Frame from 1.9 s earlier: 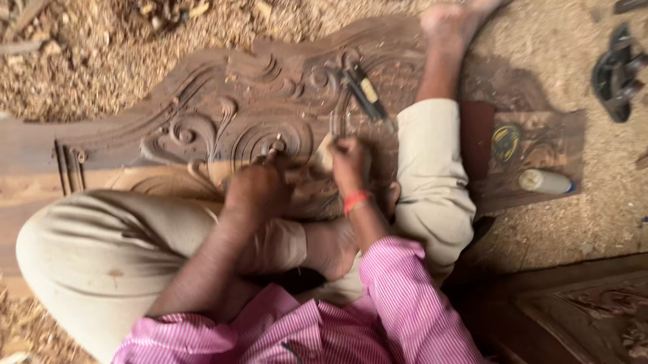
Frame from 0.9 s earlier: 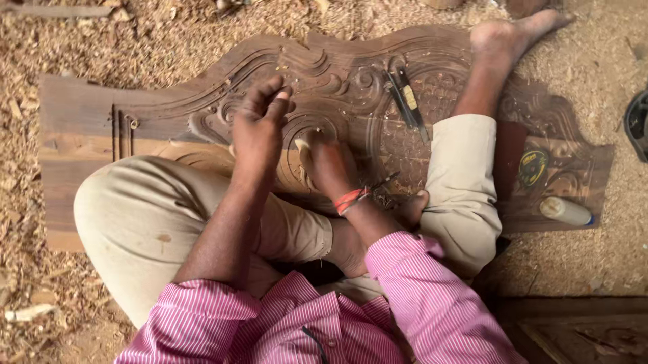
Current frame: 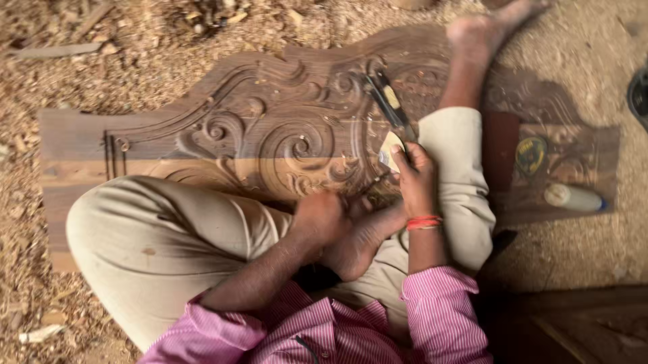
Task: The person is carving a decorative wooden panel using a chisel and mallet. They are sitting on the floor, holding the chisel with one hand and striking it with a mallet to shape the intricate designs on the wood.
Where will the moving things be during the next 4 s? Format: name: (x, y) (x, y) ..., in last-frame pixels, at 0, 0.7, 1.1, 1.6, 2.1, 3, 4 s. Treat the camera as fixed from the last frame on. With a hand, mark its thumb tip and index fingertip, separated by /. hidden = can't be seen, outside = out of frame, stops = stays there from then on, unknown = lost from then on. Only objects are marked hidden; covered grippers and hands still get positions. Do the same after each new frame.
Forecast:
folded yellowish sanding disc: (391, 151) (354, 145) (336, 152) (269, 127) (250, 133) (306, 119) (313, 106)
thin metal carving chisel: (369, 188) (359, 209) hidden hidden hidden hidden (339, 173)
left hand: (348, 219)/(335, 211) (355, 226)/(353, 206) (237, 143)/(231, 126) (187, 162)/(204, 107) (181, 156)/(204, 116) (261, 116)/(262, 78) (327, 173)/(300, 134)
right hand: (392, 149)/(392, 144) (347, 150)/(352, 139) (330, 157)/(331, 147) (281, 135)/(268, 122) (273, 140)/(247, 127) (321, 140)/(303, 109) (314, 108)/(308, 98)

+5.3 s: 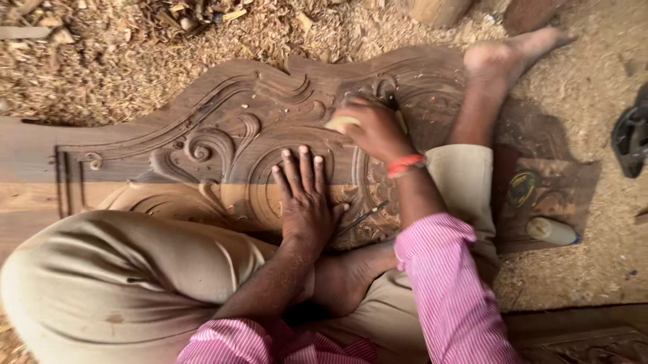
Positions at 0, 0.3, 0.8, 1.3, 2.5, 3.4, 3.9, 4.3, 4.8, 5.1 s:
folded yellowish sanding disc: (341, 123) (345, 137) (335, 128) (329, 121) (316, 114) (345, 122) (355, 131) (393, 121) (382, 118) (375, 109)
left hand: (347, 203)/(321, 152) (349, 199)/(320, 149) (350, 201)/(322, 150) (352, 202)/(322, 150) (353, 200)/(321, 147) (355, 193)/(320, 145) (349, 153)/(331, 109) (365, 169)/(353, 140) (362, 148)/(353, 126) (365, 148)/(343, 145)
right hand: (344, 124)/(335, 116) (343, 134)/(345, 122) (329, 133)/(330, 126) (326, 130)/(322, 116) (313, 123)/(316, 105) (341, 133)/(343, 115) (359, 136)/(363, 127) (394, 124)/(398, 117) (374, 118)/(383, 114) (369, 112)/(378, 100)

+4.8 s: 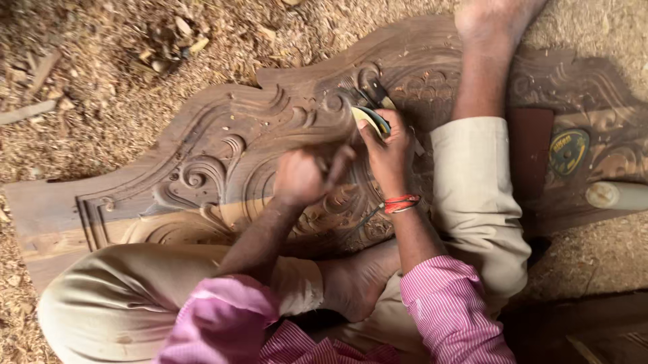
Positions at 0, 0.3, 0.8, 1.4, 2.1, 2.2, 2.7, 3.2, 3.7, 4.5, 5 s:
folded yellowish sanding disc: (370, 121) (359, 115) (317, 132) (298, 126) (307, 122) (305, 132) (307, 116) (308, 114) (321, 128) (329, 128) (329, 136)
left hand: (351, 157)/(342, 135) (353, 156)/(336, 155) (298, 154)/(280, 145) (281, 143)/(256, 120) stops
right hand: (361, 123)/(370, 117) (353, 119)/(361, 105) (315, 131)/(313, 126) (307, 134)/(303, 132) (313, 134)/(315, 133) (311, 135)/(310, 133) (317, 130)/(307, 119) (314, 135)/(310, 122) (323, 123)/(325, 113) (333, 125)/(333, 118) (328, 124)/(328, 122)

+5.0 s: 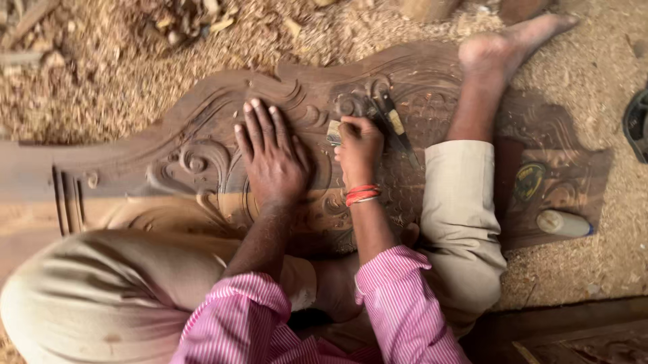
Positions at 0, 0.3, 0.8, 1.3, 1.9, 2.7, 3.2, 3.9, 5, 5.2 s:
folded yellowish sanding disc: (335, 132) (343, 122) (339, 128) (327, 97) (261, 124) (252, 136) (260, 135) (258, 144) (286, 139) (291, 127)
left hand: (291, 131)/(267, 100) (289, 132)/(265, 102) (287, 130)/(264, 100) (292, 130)/(270, 98) (335, 181)/(326, 143) (335, 181)/(330, 146) (336, 183)/(330, 150) (330, 189)/(325, 158) (246, 215)/(220, 129) (248, 215)/(221, 128)
right hand: (336, 120)/(336, 119) (345, 123)/(348, 115) (335, 118)/(339, 110) (327, 101)/(330, 93) (265, 128)/(257, 118) (259, 151)/(247, 146) (269, 153)/(258, 143) (272, 157)/(261, 148) (277, 158)/(261, 138) (288, 146)/(270, 129)

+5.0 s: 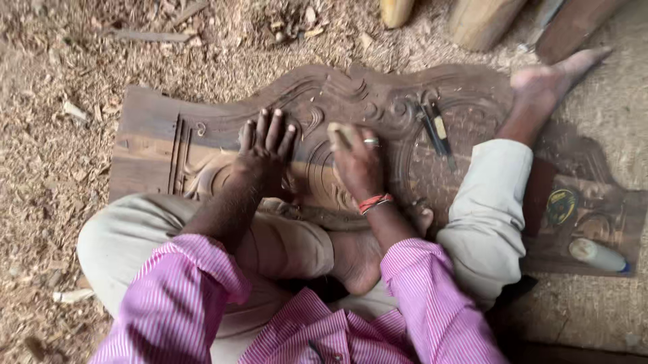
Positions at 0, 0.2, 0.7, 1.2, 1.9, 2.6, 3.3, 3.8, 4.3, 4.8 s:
folded yellowish sanding disc: (343, 133) (348, 125) (343, 126) (340, 130) (340, 138) (320, 137) (329, 129) (312, 149) (301, 157) (299, 152)
right hand: (333, 149)/(323, 129) (343, 141)/(330, 124) (336, 142)/(326, 125) (332, 147)/(324, 128) (346, 146)/(348, 128) (327, 155)/(312, 137) (333, 150)/(315, 134) (328, 161)/(309, 151) (317, 165)/(297, 154) (309, 155)/(304, 142)

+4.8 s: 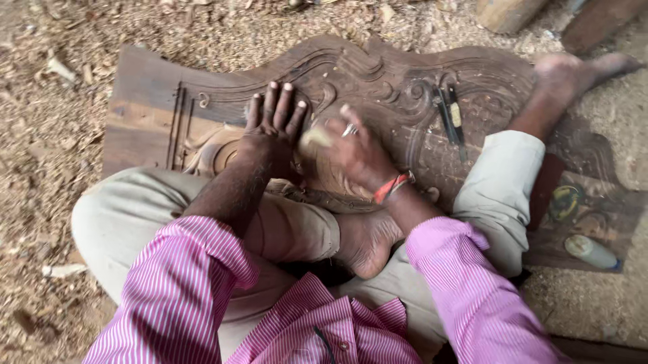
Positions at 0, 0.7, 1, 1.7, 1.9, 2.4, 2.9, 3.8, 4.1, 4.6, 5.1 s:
folded yellowish sanding disc: (316, 136) (323, 128) (319, 133) (337, 115) (343, 109) (329, 124) (396, 80) (347, 96) (342, 96) (356, 109) (339, 98)
right hand: (326, 141)/(323, 126) (333, 140)/(315, 131) (333, 140)/(316, 135) (342, 127)/(319, 124) (353, 123)/(335, 116) (345, 130)/(324, 123) (407, 85)/(389, 70) (338, 117)/(336, 89) (339, 112)/(332, 82) (340, 108)/(354, 88) (336, 110)/(338, 90)

